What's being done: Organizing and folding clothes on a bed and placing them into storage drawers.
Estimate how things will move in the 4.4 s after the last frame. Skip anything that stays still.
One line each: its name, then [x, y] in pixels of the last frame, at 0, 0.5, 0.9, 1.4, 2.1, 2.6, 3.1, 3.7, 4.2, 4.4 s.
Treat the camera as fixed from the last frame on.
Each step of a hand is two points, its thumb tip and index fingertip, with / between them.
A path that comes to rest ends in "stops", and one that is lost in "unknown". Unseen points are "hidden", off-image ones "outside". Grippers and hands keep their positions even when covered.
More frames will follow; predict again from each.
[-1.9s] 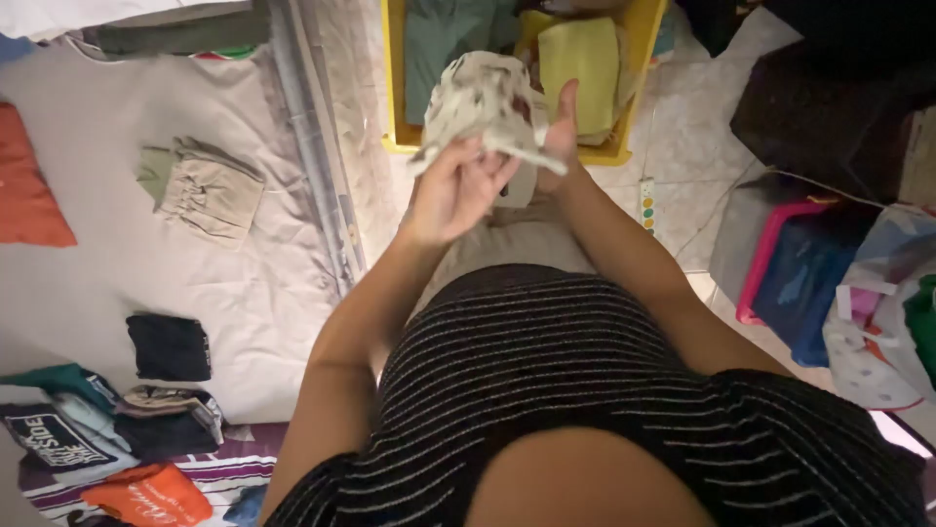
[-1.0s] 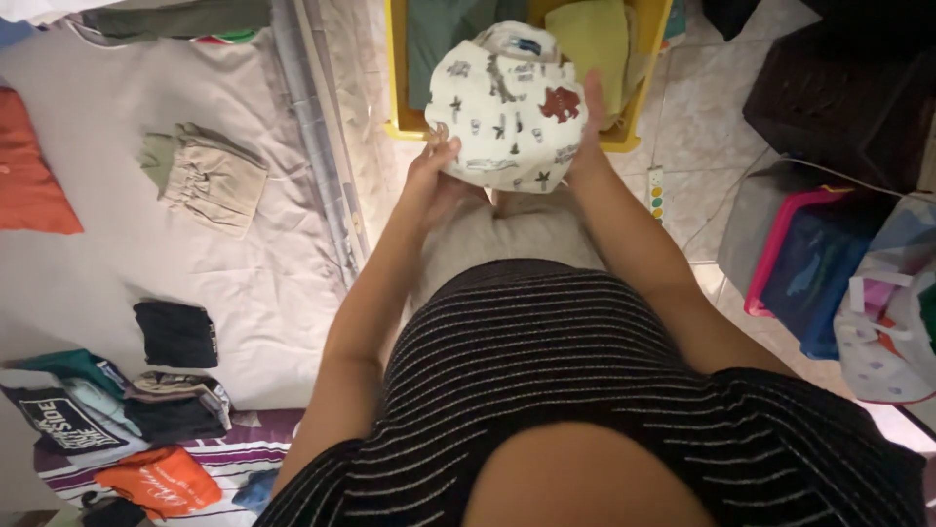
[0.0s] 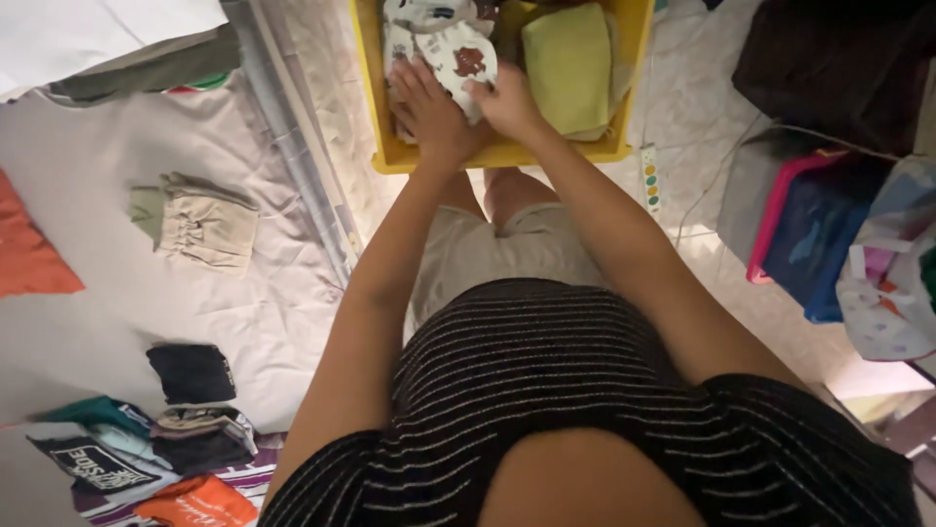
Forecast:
white dinosaur-print garment: [442, 56] [466, 59] [453, 65] [456, 55] [480, 92] stops
folded beige and olive shorts: [205, 224] [205, 224] [205, 224] [205, 224] [205, 224] [204, 274] [389, 268] outside outside outside
left hand: [489, 111]/[409, 61] [442, 109]/[446, 74] [469, 94]/[409, 62] [485, 101]/[414, 57] [294, 256]/[297, 239] [252, 266]/[250, 253] [401, 285]/[407, 262] outside outside outside
right hand: [470, 80]/[469, 66] [500, 66]/[494, 48] [480, 81]/[484, 70] [486, 102]/[482, 87] [380, 246]/[364, 239] [293, 257]/[304, 257] [440, 229]/[432, 193] outside outside outside

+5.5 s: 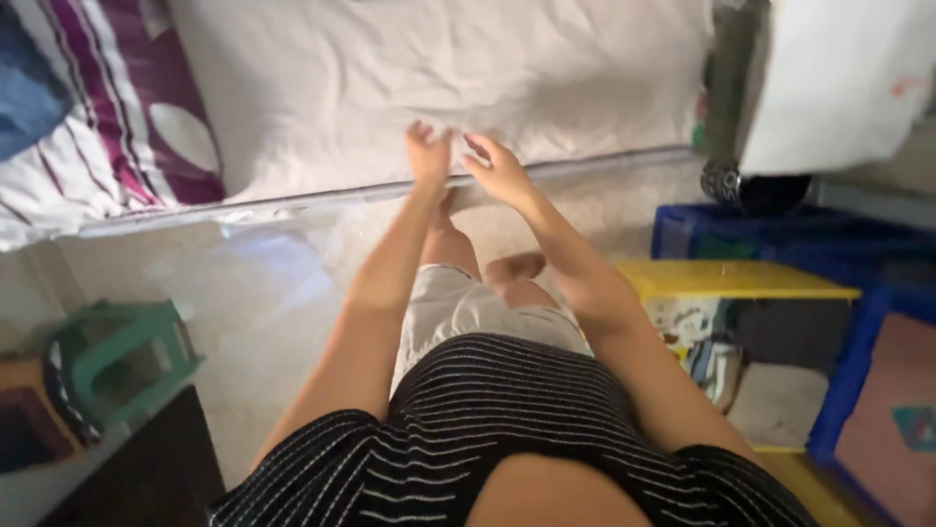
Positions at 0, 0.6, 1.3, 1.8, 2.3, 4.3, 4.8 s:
folded black garment: hidden outside [656, 412] [657, 401] [635, 392] stops
light blue garment: hidden hidden hidden hidden hidden outside [278, 11]
left hand: [450, 130]/[417, 120] outside [626, 362]/[642, 346] [634, 389]/[652, 371] [555, 335]/[556, 281] [347, 42]/[356, 52] [305, 59]/[347, 61]
right hand: [462, 159]/[466, 135] [509, 202]/[512, 196] [653, 423]/[668, 419] [624, 369]/[659, 411] [608, 309]/[673, 324] outside [404, 133]/[407, 116]

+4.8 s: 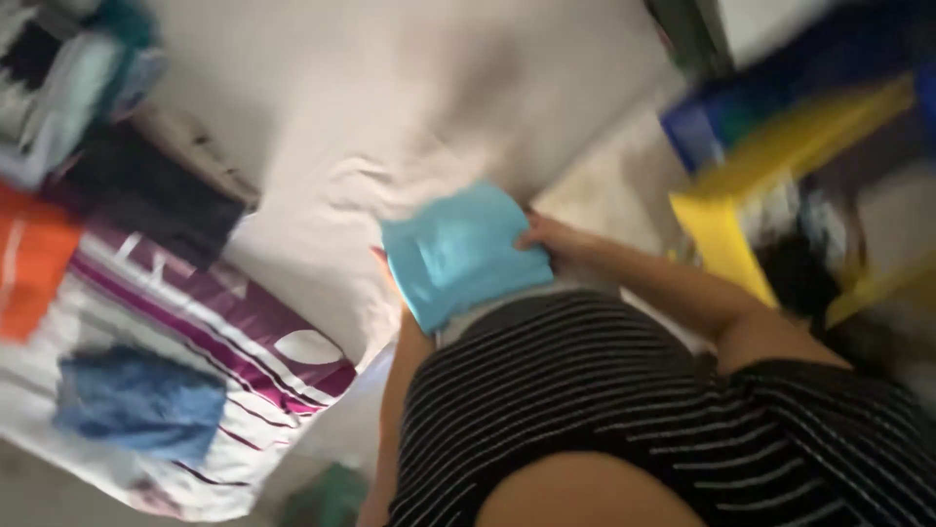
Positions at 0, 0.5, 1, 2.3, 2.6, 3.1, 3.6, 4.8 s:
light blue garment: [465, 253] [658, 272] [820, 371] [872, 274] [850, 249] [787, 249] [753, 244] [807, 254]
left hand: [404, 240]/[427, 216] [624, 298]/[632, 271] [797, 299]/[773, 275] [832, 262]/[853, 246] [831, 245]/[861, 249] [761, 230]/[786, 227] [731, 230]/[755, 219] [765, 242]/[794, 211]
right hand: [515, 240]/[495, 222] [694, 331]/[676, 305] [801, 391]/[808, 374] [865, 287]/[919, 278] [852, 276]/[881, 263] [799, 272]/[806, 267] [766, 264]/[770, 256] [774, 276]/[810, 291]

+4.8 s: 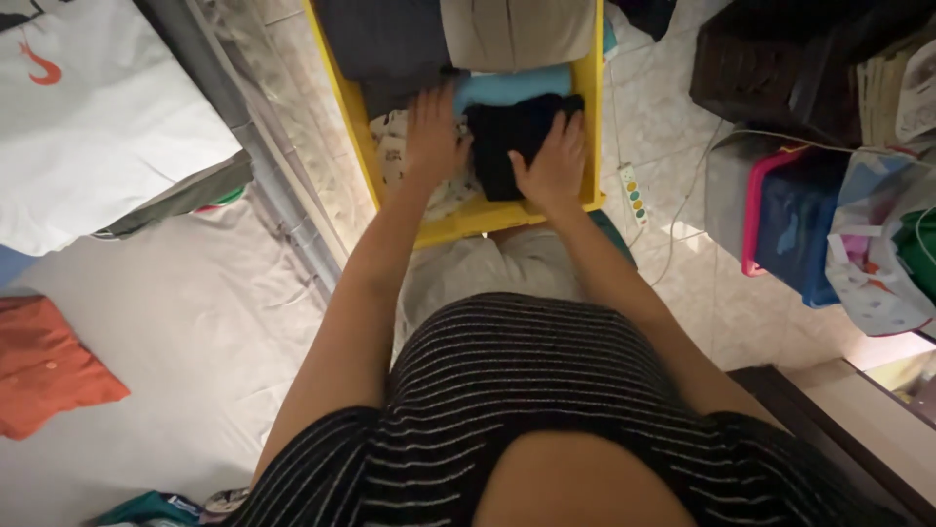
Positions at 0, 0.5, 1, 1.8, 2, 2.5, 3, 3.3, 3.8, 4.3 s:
light blue garment: [512, 88] [524, 91] outside outside outside outside hidden hidden hidden hidden
yellow plastic drawer: [468, 110] [468, 110] [468, 110] [468, 110] [468, 110] [476, 50] outside outside stops
green plastic drawer: hidden hidden hidden hidden hidden hidden hidden [437, 8] [437, 8] [424, 27]
left hand: [469, 134]/[448, 81] [457, 94]/[460, 99] [467, 144]/[437, 95] outside [476, 75]/[421, 25] [455, 145]/[456, 122] [398, 2]/outside outside [445, 222]/[397, 231] [499, 341]/[464, 350]
right hand: [511, 151]/[560, 107] [507, 140]/[566, 89] [501, 146]/[562, 94] outside outside [478, 94]/[491, 34] outside outside [535, 102]/[544, 90] outside/[473, 3]

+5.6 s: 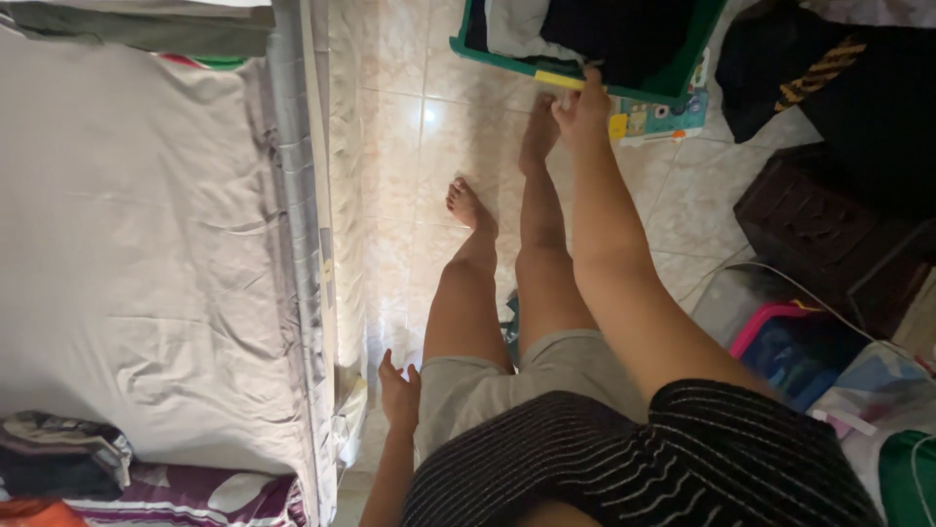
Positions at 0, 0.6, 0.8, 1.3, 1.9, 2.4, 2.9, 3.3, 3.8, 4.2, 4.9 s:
orange buttoned shirt stack: hidden hidden hidden hidden hidden outside outside outside [33, 453] [321, 411] [688, 28]
green plastic drawer: [585, 44] [556, 80] [562, 83] [578, 44] stops
left hand: [412, 367]/[387, 350] [398, 362]/[375, 342] [398, 366]/[372, 348] [364, 394]/[308, 402] [266, 295]/[225, 308] outside outside [167, 294]/[191, 280] [261, 339]/[280, 310] [424, 312]/[427, 275] [600, 148]/[585, 108]
right hand: [591, 68]/[584, 77] [561, 123]/[560, 129] [558, 135]/[553, 139] [386, 296]/[387, 290] [230, 158]/[241, 164] outside outside [149, 246]/[161, 226] [285, 297]/[295, 283] [476, 263]/[467, 222] [619, 127]/[654, 83]

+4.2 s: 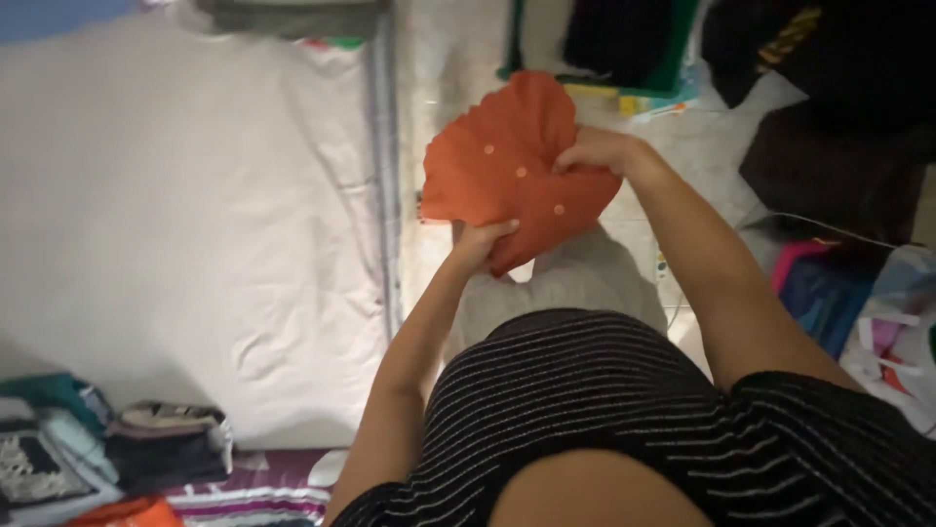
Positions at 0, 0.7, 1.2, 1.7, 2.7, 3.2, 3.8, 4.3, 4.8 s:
orange buttoned shirt stack: [515, 173] [621, 7] [572, 10] [561, 2] outside outside outside outside outside
green plastic drawer: [603, 44] [603, 44] [603, 44] [603, 44] [603, 44] [528, 12] [585, 1] [592, 8] outside
left hand: [511, 221]/[504, 199] [632, 81]/[615, 50] [542, 53]/outside [520, 36]/outside [533, 7]/outside [512, 31]/outside [546, 25]/outside outside outside
right hand: [554, 165]/[537, 142] [639, 73]/[664, 30] [592, 62]/[627, 9] [571, 35]/[616, 41] outside outside outside outside outside

